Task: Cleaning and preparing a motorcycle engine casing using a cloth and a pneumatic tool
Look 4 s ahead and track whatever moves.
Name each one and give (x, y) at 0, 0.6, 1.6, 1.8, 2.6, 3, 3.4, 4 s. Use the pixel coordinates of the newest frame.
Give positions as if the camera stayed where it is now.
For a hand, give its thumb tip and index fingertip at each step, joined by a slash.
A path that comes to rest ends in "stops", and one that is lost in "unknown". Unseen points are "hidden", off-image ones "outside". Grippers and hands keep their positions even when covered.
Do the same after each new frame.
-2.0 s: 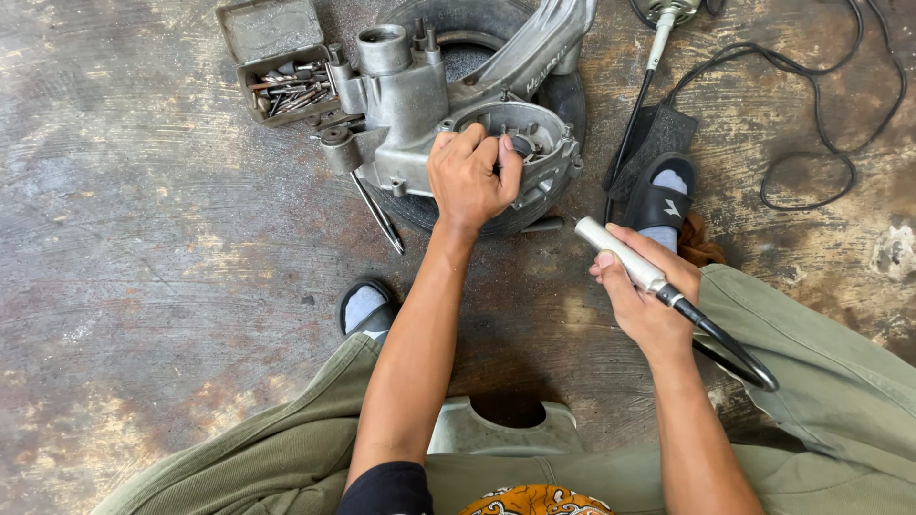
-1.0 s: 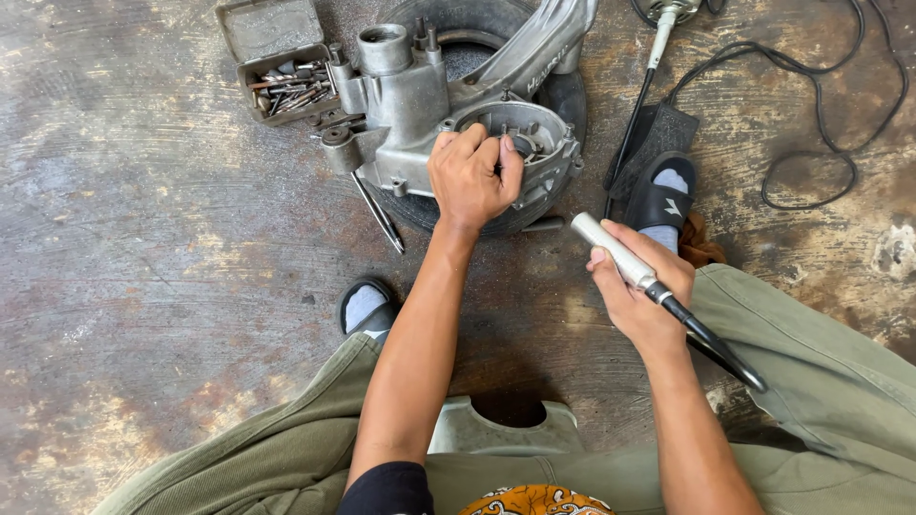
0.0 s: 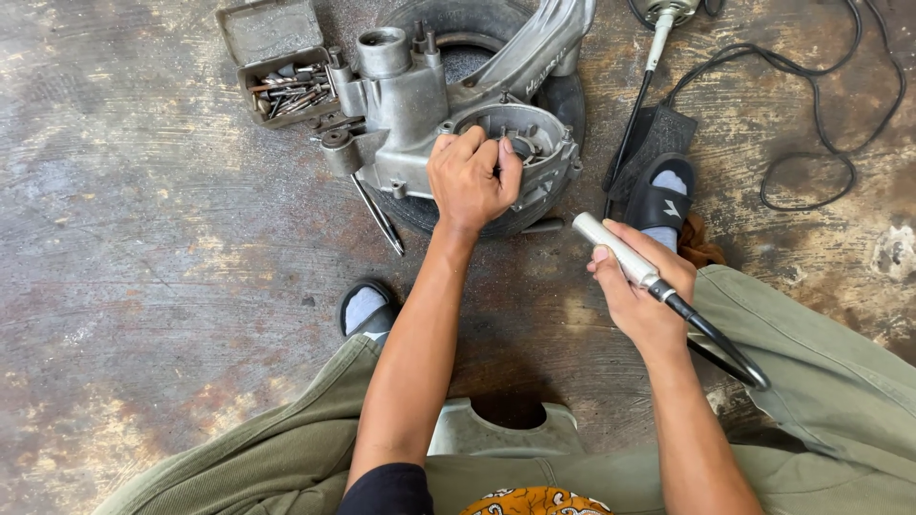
gray metal engine casing: (454, 109) (452, 108) (507, 126) (514, 133) (507, 127) (501, 124) (501, 128) (491, 131)
silver rotary grinder handpiece with black flexible shaft: (617, 250) (612, 250) (733, 292) (747, 290) (690, 272) (687, 261) (667, 261) (670, 168)
left hand: (504, 136)/(494, 170) (502, 135)/(493, 168) (491, 105)/(482, 142) (497, 107)/(482, 144) (497, 106)/(480, 148) (492, 107)/(481, 146) (483, 93)/(470, 139) (470, 97)/(460, 140)
right hand: (601, 248)/(605, 225) (596, 249)/(600, 226) (724, 285)/(732, 258) (737, 285)/(742, 254) (678, 269)/(687, 241) (676, 259)/(685, 230) (685, 259)/(674, 248) (701, 168)/(672, 171)

